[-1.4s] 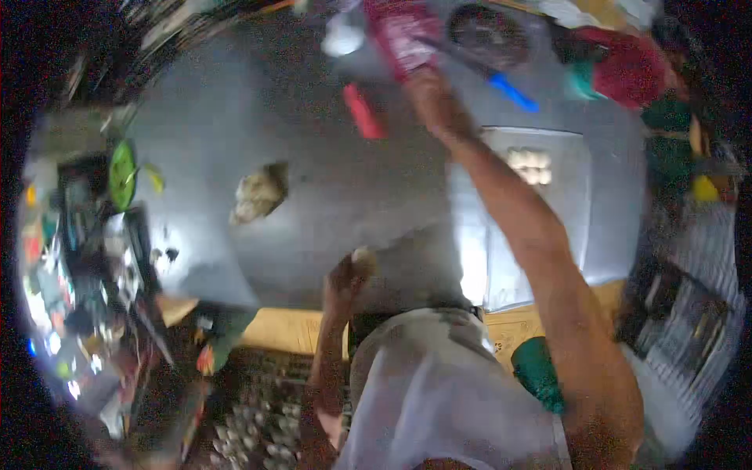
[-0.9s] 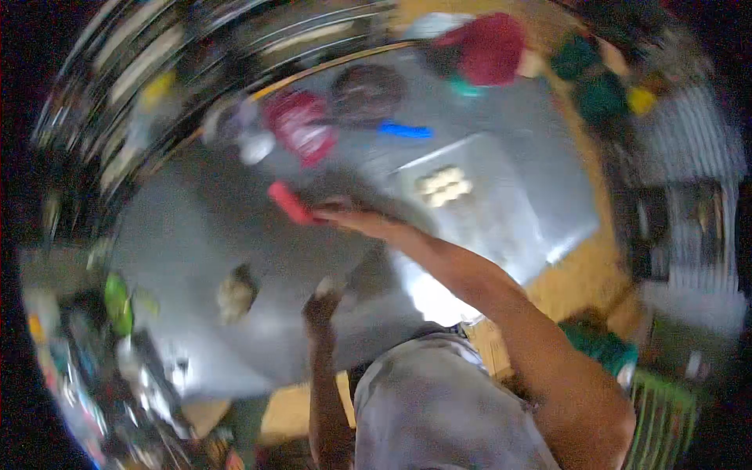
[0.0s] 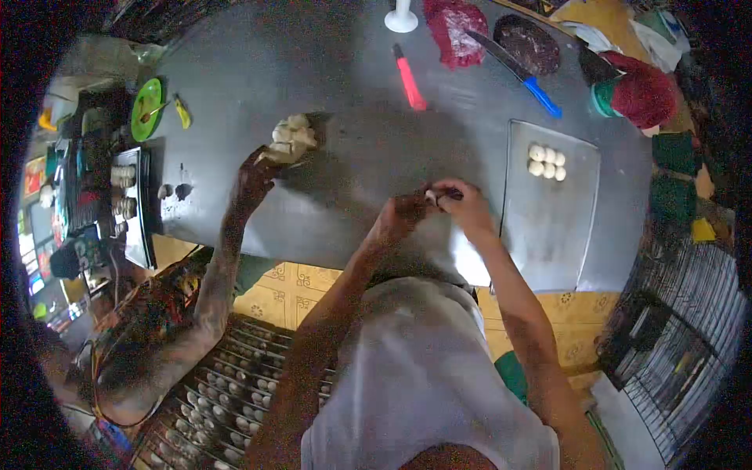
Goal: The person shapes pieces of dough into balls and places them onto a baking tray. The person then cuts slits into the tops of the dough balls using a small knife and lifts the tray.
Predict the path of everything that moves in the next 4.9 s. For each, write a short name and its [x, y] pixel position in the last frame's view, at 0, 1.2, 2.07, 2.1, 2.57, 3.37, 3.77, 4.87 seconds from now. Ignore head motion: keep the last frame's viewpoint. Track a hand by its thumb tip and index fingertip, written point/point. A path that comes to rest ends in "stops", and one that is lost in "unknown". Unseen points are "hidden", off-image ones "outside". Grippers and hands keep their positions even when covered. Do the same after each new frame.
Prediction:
large lump of dough: [291, 139] [291, 139] [291, 139] [291, 139] [268, 160] [357, 155] stops
small dough ball: [432, 197] [447, 206] [573, 167] stops
small dough ball: hidden hidden hidden hidden hidden [393, 203] [406, 216] [435, 201]
left hand: [427, 209]/[432, 204] [439, 206]/[441, 193] [323, 171]/[319, 159] [307, 166]/[298, 153] [252, 170]/[249, 164] [387, 223]/[388, 203] [414, 219]/[408, 210] [435, 213]/[431, 205]
right hand: [438, 204]/[437, 191] [457, 209]/[462, 197] [572, 171]/[578, 166] [570, 175]/[577, 169] [472, 185]/[469, 171] [432, 105]/[432, 91] [476, 63]/[481, 57] [434, 205]/[436, 199]

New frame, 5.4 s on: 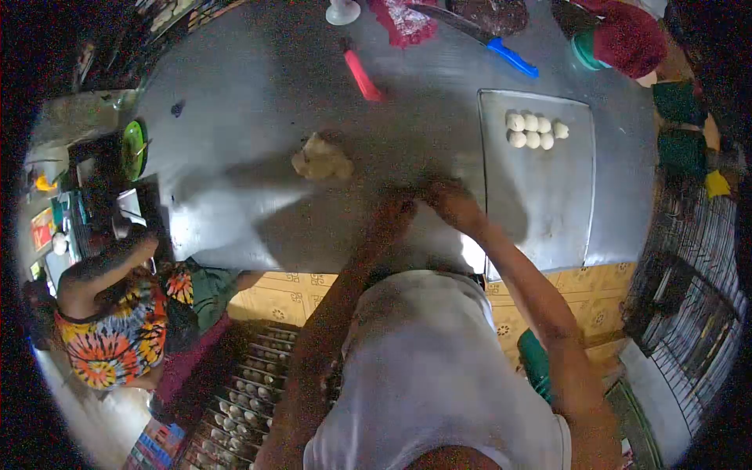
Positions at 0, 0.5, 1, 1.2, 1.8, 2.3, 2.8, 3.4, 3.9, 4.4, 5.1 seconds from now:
small dough ball: [418, 197] [426, 198] [466, 191] [564, 152] [563, 145] stops
small dough ball: hidden hidden hidden hidden hidden hidden [369, 180] [375, 177] [398, 179] [410, 199] [435, 200]
left hand: [416, 210]/[415, 203] [389, 206]/[408, 192] [457, 197]/[461, 179] [442, 188]/[447, 178] [329, 176]/[325, 156] [325, 177]/[318, 157] [369, 180]/[369, 170] [362, 182]/[372, 177] [395, 189]/[404, 178] [403, 197]/[408, 194] [425, 218]/[424, 197]
right hand: [426, 197]/[422, 192] [424, 198]/[423, 187] [480, 191]/[479, 188] [573, 149]/[573, 148] [390, 186]/[393, 165] [415, 238]/[420, 226] [415, 64]/[414, 54] [385, 79]/[390, 86] [413, 189]/[412, 174] [415, 204]/[407, 191] [434, 200]/[435, 198]

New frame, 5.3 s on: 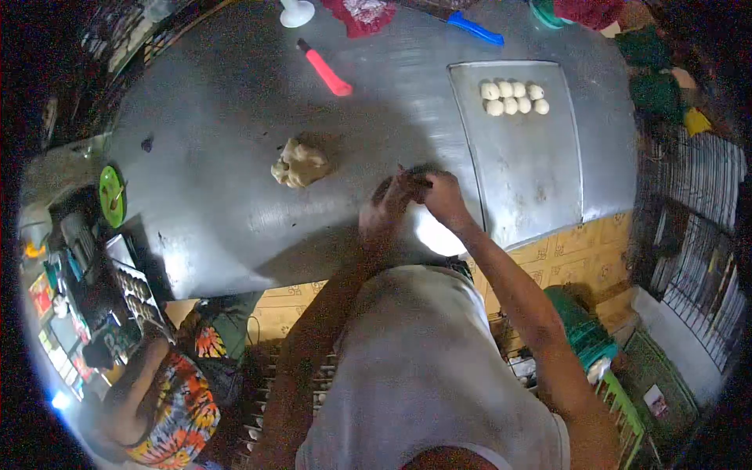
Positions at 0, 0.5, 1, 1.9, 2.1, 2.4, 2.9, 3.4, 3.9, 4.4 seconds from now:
small dough ball: [415, 186] [458, 161] [547, 91] stops
small dough ball: hidden hidden hidden [284, 205] [362, 225] [362, 218] [340, 162] [386, 172] [410, 186] [417, 193]
left hand: [407, 198]/[406, 175] [439, 162]/[439, 154] [360, 188]/[354, 170] [288, 202]/[283, 191] [374, 235]/[368, 220] [367, 225]/[358, 211] [345, 176]/[350, 161] [382, 184]/[382, 178] [406, 197]/[404, 186] [397, 216]/[402, 197]
right hand: [414, 189]/[412, 181] [471, 157]/[469, 153] [552, 84]/[551, 82] [371, 74]/[371, 66] [376, 35]/[373, 25] [365, 31]/[371, 25] [364, 177]/[352, 161] [395, 174]/[393, 161] [414, 190]/[409, 188] [417, 188]/[415, 182]

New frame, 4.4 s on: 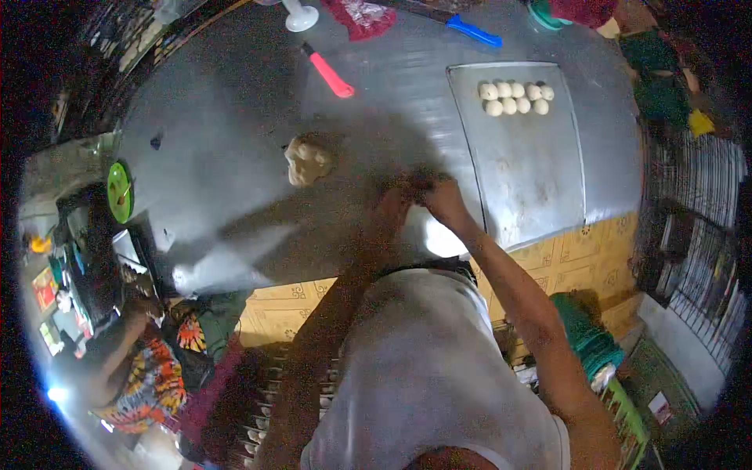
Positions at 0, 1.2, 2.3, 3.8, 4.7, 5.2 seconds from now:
small dough ball: [416, 190] [552, 106] stops
small dough ball: hidden hidden [440, 95] [375, 151] [409, 187] [424, 183]
left hand: [397, 214]/[402, 195] [302, 169]/[284, 158] [346, 178]/[343, 162] [374, 167]/[378, 155] [412, 193]/[414, 182] [423, 201]/[418, 178]
right hand: [416, 186]/[414, 180] [518, 116]/[519, 112] [448, 91]/[448, 86] [383, 143]/[383, 139] [416, 184]/[410, 176] [421, 183]/[419, 180]

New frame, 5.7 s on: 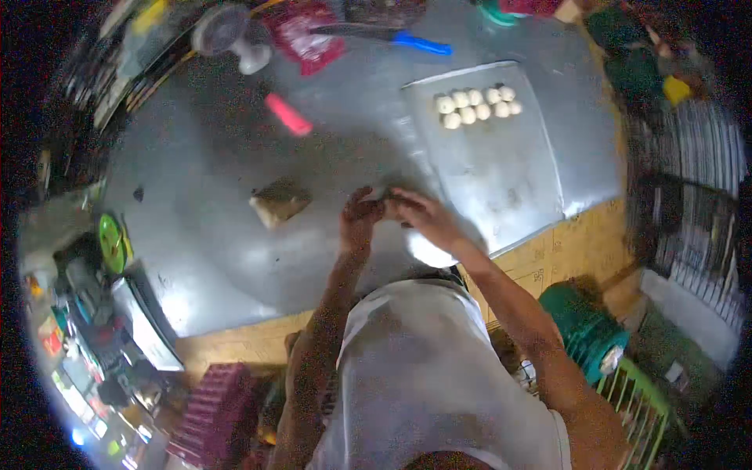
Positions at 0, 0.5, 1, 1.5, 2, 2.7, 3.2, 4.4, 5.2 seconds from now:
large lump of dough: [277, 206] [277, 206] [277, 211] [304, 215] [298, 215] [344, 190] [290, 203] stops
small dough ball: [385, 200] [523, 91] [517, 92] stops
small dough ball: hidden hidden hidden hidden hidden hidden [318, 162] [338, 178] [374, 193]
left hand: [379, 204]/[374, 187] [385, 203]/[382, 191] [274, 219]/[267, 214] [260, 219]/[262, 218] [294, 215]/[289, 206] [334, 207]/[335, 198] [330, 175]/[323, 166] [331, 187]/[334, 181] [365, 213]/[364, 208]
right hand: [402, 208]/[397, 193] [521, 87]/[523, 81] [329, 217]/[320, 195] [331, 215]/[330, 202] [300, 215]/[288, 197] [359, 180]/[357, 169] [324, 160]/[318, 158] [348, 171]/[347, 159] [377, 199]/[369, 190]

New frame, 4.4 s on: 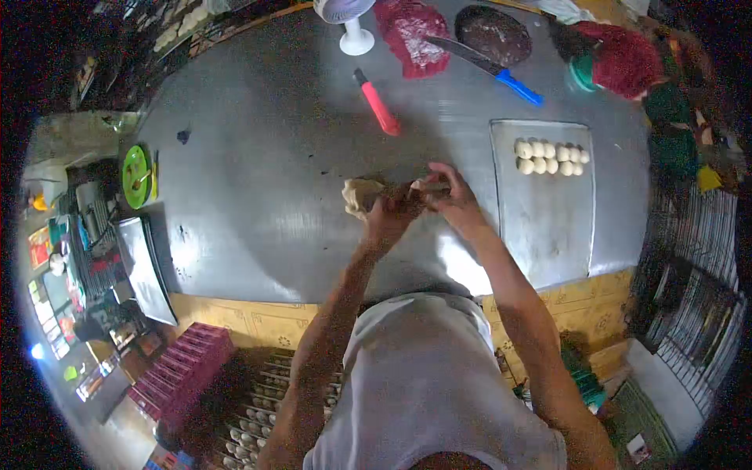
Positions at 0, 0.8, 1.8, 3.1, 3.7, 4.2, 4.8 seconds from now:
large lump of dough: [361, 196] [361, 196] [361, 196] [366, 195] [408, 287] [366, 266] [284, 285]
small dough ball: [419, 188] [442, 211] [436, 217] [585, 170] [585, 170] hidden hidden
left hand: [422, 198]/[422, 192] [437, 229]/[436, 223] [417, 226]/[423, 207] [373, 201]/[357, 181] [395, 307]/[393, 267] [370, 274]/[367, 266] [284, 287]/[287, 285]
right hand: [430, 185]/[432, 173] [447, 218]/[441, 208] [440, 222]/[442, 208] [587, 186]/[590, 179] [406, 294]/[407, 280] [399, 279]/[398, 261] [367, 105]/[373, 85]

